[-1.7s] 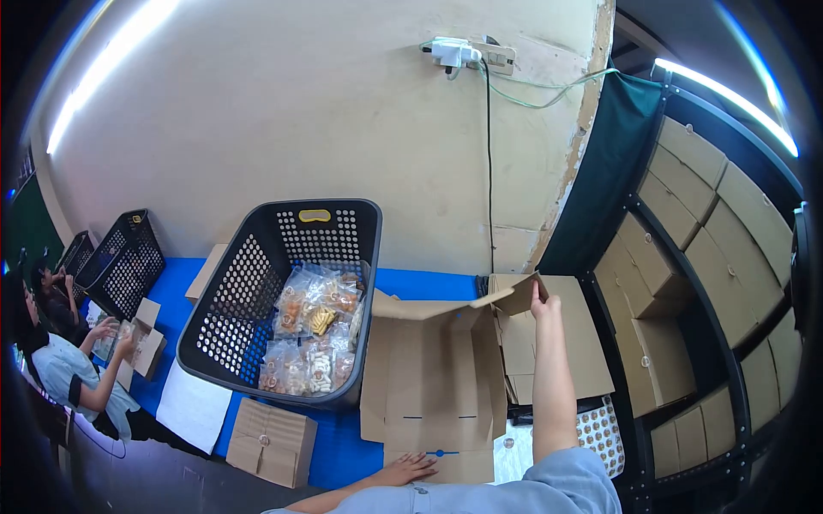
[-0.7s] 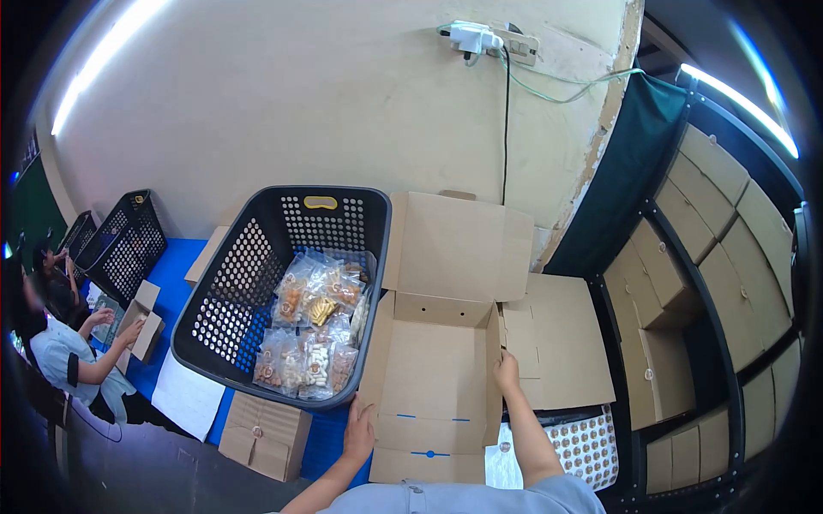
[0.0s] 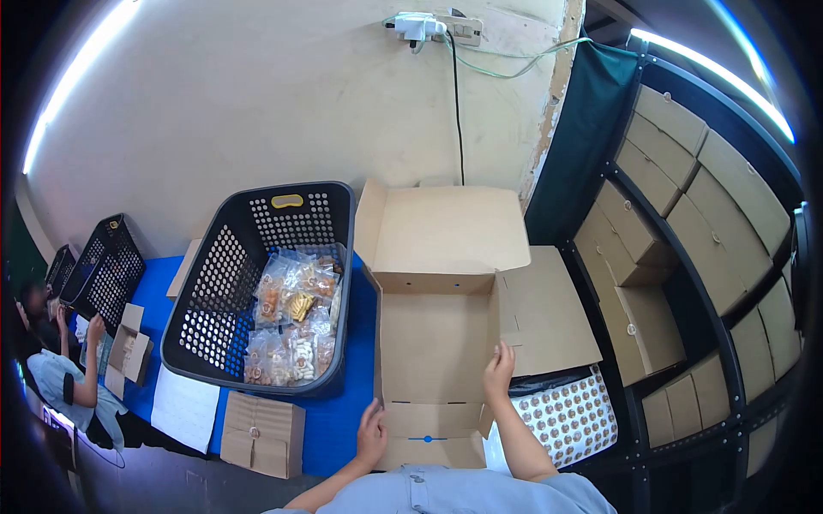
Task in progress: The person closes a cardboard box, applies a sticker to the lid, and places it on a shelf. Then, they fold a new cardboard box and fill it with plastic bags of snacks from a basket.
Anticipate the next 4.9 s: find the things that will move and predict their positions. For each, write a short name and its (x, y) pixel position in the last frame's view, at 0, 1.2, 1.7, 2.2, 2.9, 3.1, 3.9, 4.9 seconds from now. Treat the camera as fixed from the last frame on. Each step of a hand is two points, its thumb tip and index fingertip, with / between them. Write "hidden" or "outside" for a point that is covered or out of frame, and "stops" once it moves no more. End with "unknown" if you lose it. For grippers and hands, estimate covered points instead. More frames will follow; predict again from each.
large folding cardboard box: (437, 328) (477, 341) (475, 383) (480, 347) (485, 319) (478, 334) (464, 341) (431, 355)
left hand: (382, 426)/(389, 411) (421, 303)/(422, 293) (431, 307)/(433, 293) (416, 301)/(416, 285) (421, 296)/(422, 277) (421, 296)/(421, 277) (399, 335)/(392, 319) (360, 391)/(366, 388)
right hand: (494, 352)/(497, 340) (541, 391)/(545, 384) (556, 392)/(567, 381) (515, 335)/(524, 323) (467, 252)/(473, 226) (475, 263)/(479, 240) (539, 361)/(552, 349) (485, 404)/(475, 406)

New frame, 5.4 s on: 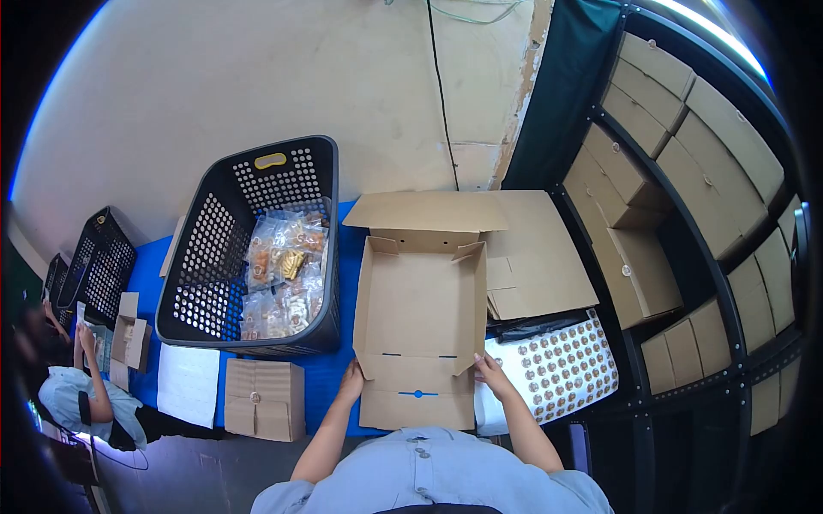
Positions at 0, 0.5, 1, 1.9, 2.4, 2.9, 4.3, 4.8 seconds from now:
large folding cardboard box: (420, 302) (415, 302) (418, 306) (442, 311) (440, 311) (436, 309) (418, 297) (418, 301)
left hand: (362, 358)/(361, 356) (367, 364)/(356, 357) (366, 371)/(340, 356) (373, 391)/(378, 380) (374, 400)/(379, 393) (374, 402)/(380, 394) (397, 392)/(397, 362) (394, 388)/(399, 380)
right hand: (476, 355)/(476, 350) (464, 352)/(474, 341) (480, 376)/(474, 382) (497, 390)/(479, 390) (507, 373)/(492, 391) (519, 395)/(523, 380) (468, 368)/(494, 347) (448, 384)/(444, 377)

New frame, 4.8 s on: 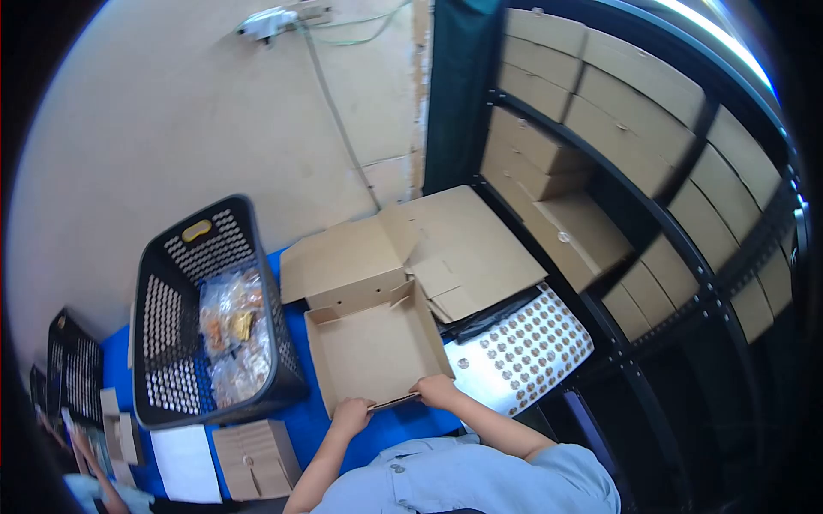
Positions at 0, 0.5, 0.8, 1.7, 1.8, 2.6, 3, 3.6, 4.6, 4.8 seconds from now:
large folding cardboard box: (366, 328) (370, 330) (366, 334) (363, 335) (364, 337) (364, 336) (361, 333) (375, 345) (378, 331) (377, 327)
left hand: (370, 416)/(373, 407) (378, 422)/(375, 416) (382, 416)/(382, 403) (380, 425)/(376, 418) (377, 423)/(377, 416) (338, 423)/(341, 402) (336, 419)/(339, 400) (351, 439)/(353, 420) (347, 426)/(348, 412) (343, 426)/(339, 409)
right hand: (420, 397)/(414, 392) (427, 407)/(418, 403) (428, 403)/(423, 400) (422, 411)/(419, 403) (410, 417)/(407, 404) (433, 356)/(432, 342) (420, 330)/(429, 331) (411, 252)/(412, 255) (452, 291)/(446, 282) (453, 279)/(446, 271)

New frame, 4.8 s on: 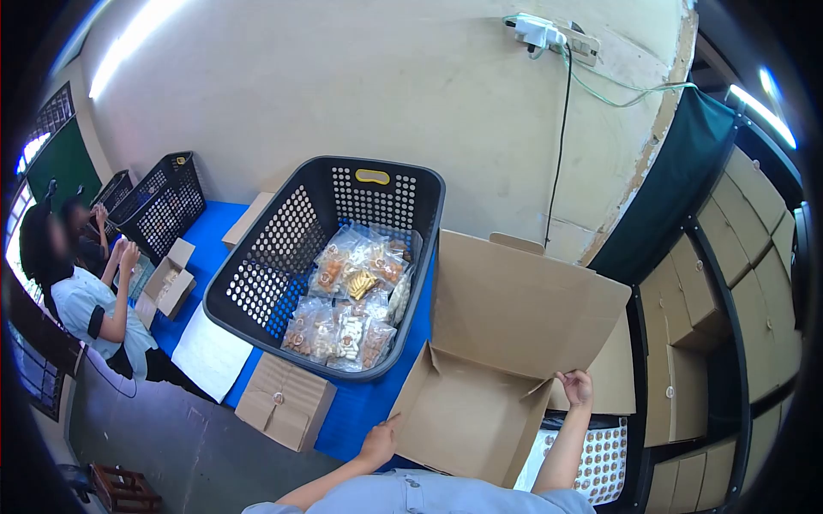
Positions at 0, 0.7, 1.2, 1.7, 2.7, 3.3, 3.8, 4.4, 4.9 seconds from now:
large folding cardboard box: (486, 373) (494, 364) (474, 343) (478, 335) (472, 347) (362, 254) stops
left hand: (391, 432)/(399, 416) (399, 436)/(404, 411) (395, 429)/(396, 404) (400, 410)/(404, 391) (405, 422)/(403, 401) (278, 251)/(288, 251) (281, 252)/(285, 252) (283, 252)/(282, 255) (280, 257)/(277, 261)
right hand: (572, 374)/(572, 363) (577, 354)/(585, 342) (539, 321)/(540, 313) (532, 320)/(554, 310) (510, 394)/(532, 367) (408, 307)/(409, 275) (330, 275)/(320, 259) (333, 331)/(321, 329) (351, 278)/(349, 258)

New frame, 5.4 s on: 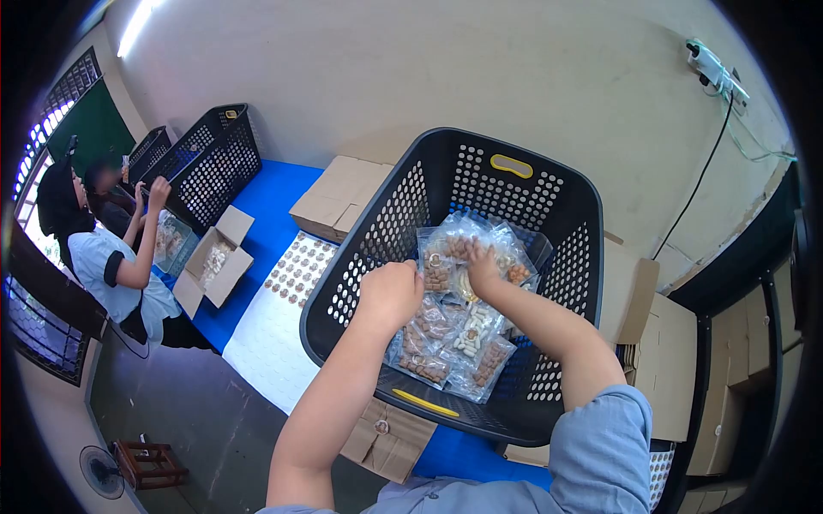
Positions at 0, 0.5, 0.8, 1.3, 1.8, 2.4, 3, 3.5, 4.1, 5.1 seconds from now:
clear bag of pale yellow snacks: hidden hidden (520, 224) (514, 260) (514, 260) (485, 194) (577, 237) (580, 436) (576, 472) (581, 481)
clear bag of brown snacks: (437, 267) (432, 275) (433, 280) (442, 293) (439, 304) (438, 311) (440, 308) stops
left hand: (420, 276)/(410, 278) (418, 278)/(407, 280) (417, 276)/(406, 279) (419, 277)/(406, 280) (420, 279)/(404, 282) (418, 278)/(401, 280) (498, 325)/(487, 298) (583, 453)/(590, 427) (573, 486)/(577, 466) (586, 491)/(589, 477)
right hand: (468, 278)/(467, 265) (488, 271)/(497, 255) (508, 270)/(517, 250) (466, 298)/(474, 276) (471, 292)/(463, 276) (493, 219)/(506, 194) (572, 329)/(621, 283) (596, 487)/(615, 474) (586, 483)/(576, 467) (591, 491)/(589, 475)

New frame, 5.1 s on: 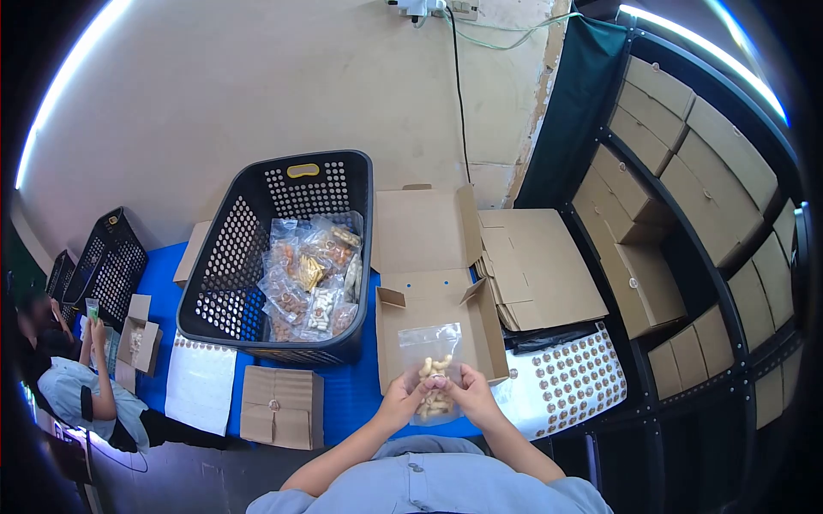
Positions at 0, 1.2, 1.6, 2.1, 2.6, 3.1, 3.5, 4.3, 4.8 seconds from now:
clear bag of pale yellow snacks: (432, 375) (439, 379) (444, 361) (452, 385) (433, 350) (450, 374) (441, 364) (456, 372) (435, 345)
left hand: (430, 378)/(437, 368) (426, 366)/(431, 368) (445, 375)/(429, 344) (436, 364)/(445, 360) (447, 363)/(435, 337) (445, 367)/(446, 354) (436, 364)/(439, 357) (445, 357)/(443, 356) (441, 359)/(426, 331)
right hand: (441, 378)/(435, 366) (461, 371)/(444, 372) (452, 366)/(442, 346) (455, 357)/(444, 354) (445, 363)/(440, 339) (469, 339)/(458, 341) (447, 362)/(439, 352) (466, 350)/(453, 354) (442, 349)/(433, 330)

